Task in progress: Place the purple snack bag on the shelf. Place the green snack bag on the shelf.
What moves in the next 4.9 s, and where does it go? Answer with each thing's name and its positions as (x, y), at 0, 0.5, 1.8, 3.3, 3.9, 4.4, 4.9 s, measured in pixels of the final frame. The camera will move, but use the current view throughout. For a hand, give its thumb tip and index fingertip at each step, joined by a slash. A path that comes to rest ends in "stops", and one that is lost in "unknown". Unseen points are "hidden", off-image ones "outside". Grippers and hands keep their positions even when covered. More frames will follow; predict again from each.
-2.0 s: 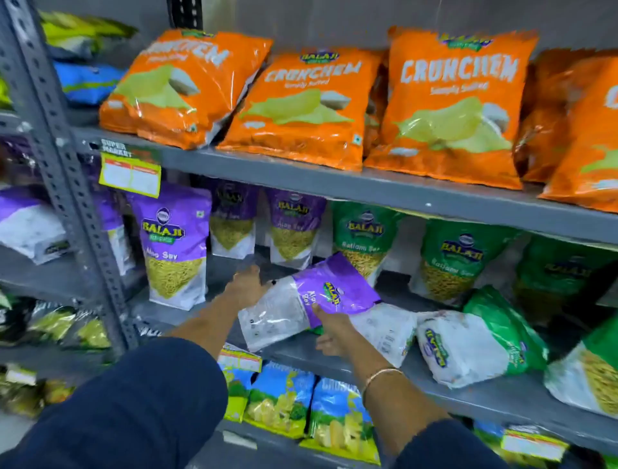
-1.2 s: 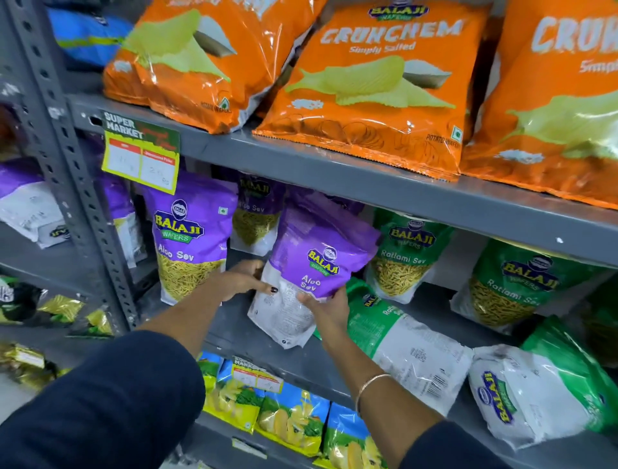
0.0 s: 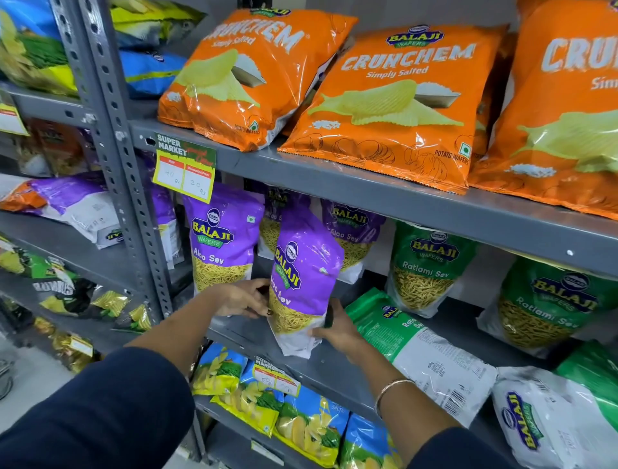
green Ratlami Sev snack bag: (417, 354) (417, 354) (418, 302) (407, 300) (401, 295) stops
green Ratlami Sev snack bag: (562, 411) (562, 411) (562, 411) (562, 411) (562, 411) (551, 409) (551, 420)
left hand: (267, 317)/(276, 289) (284, 311)/(278, 280) (419, 324)/(402, 292) (388, 325)/(380, 292) (378, 344)/(371, 335) (546, 362)/(525, 373) (582, 428)/(527, 395)
right hand: (303, 334)/(317, 306) (305, 333)/(318, 300) (429, 337)/(437, 312) (413, 344)/(422, 312) (434, 336)/(450, 316) (605, 414)/(594, 433) (575, 404)/(564, 410)

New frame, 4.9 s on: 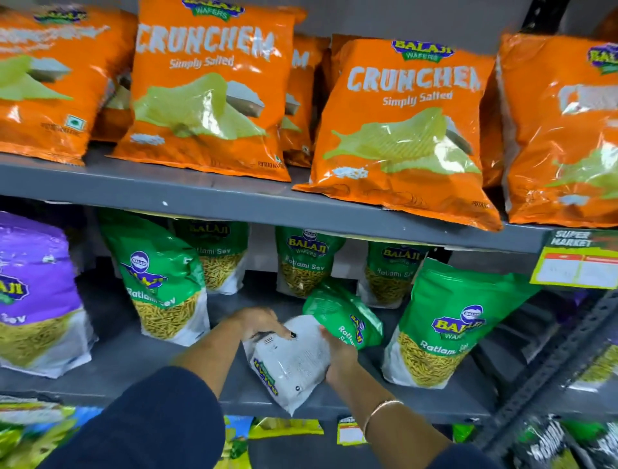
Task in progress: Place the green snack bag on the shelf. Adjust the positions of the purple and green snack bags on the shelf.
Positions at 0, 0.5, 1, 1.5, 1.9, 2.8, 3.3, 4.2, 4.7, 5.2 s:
green Ratlami Sev snack bag: (311, 346) (296, 295) (275, 293) (296, 295) (308, 292) (315, 292) (319, 311) (312, 312) (322, 311) (321, 317)
left hand: (299, 343)/(275, 332) (276, 321)/(254, 304) (241, 334)/(247, 310) (267, 324)/(274, 294) (298, 324)/(282, 283) (300, 325)/(286, 295) (304, 354)/(284, 321) (297, 356)/(280, 324) (300, 364)/(283, 323) (272, 373)/(263, 337)
right hand: (311, 327)/(315, 335) (295, 301)/(318, 282) (287, 304)/(312, 297) (280, 344)/(310, 307) (330, 329)/(328, 315) (339, 326)/(336, 315) (321, 359)/(329, 328) (318, 250)/(348, 248) (316, 355)/(339, 331) (304, 412)/(329, 416)

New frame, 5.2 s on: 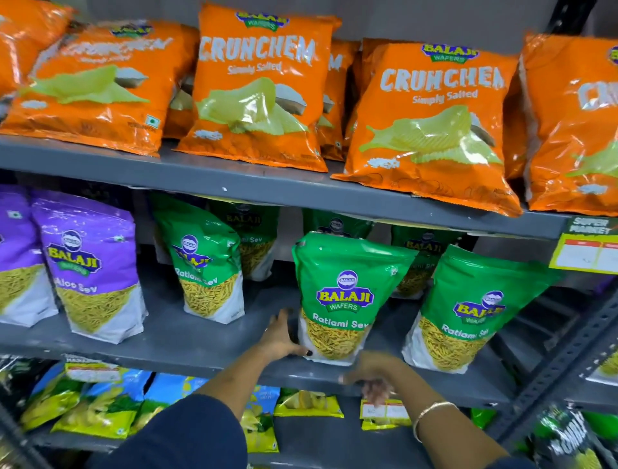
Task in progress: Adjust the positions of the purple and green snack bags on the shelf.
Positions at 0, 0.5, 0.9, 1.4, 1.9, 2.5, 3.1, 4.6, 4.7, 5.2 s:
purple Aloo Sev snack bag: (91, 267) (91, 267) (91, 267) (91, 267) (91, 267) (102, 264) (108, 266) (97, 267) stops
green Ratlami Sev snack bag: (203, 259) (202, 259) (199, 274) (195, 274) (221, 281) (232, 280) (232, 280) (215, 281) (214, 280) (209, 281)
left hand: (300, 347)/(291, 317) (196, 302)/(181, 280) (202, 326)/(200, 291) (202, 329)/(197, 291) (212, 339)/(203, 301) (78, 332)/(77, 320) (100, 325)/(90, 294) (204, 332)/(195, 296) (205, 331)/(195, 296) (213, 348)/(196, 316)
right hand: (330, 381)/(352, 387) (216, 306)/(238, 282) (214, 312)/(236, 288) (217, 253)/(232, 245) (222, 318)/(247, 304) (105, 312)/(130, 292) (112, 319)/(142, 291) (219, 338)/(245, 315) (215, 337)/(244, 315) (283, 359)/(286, 357)

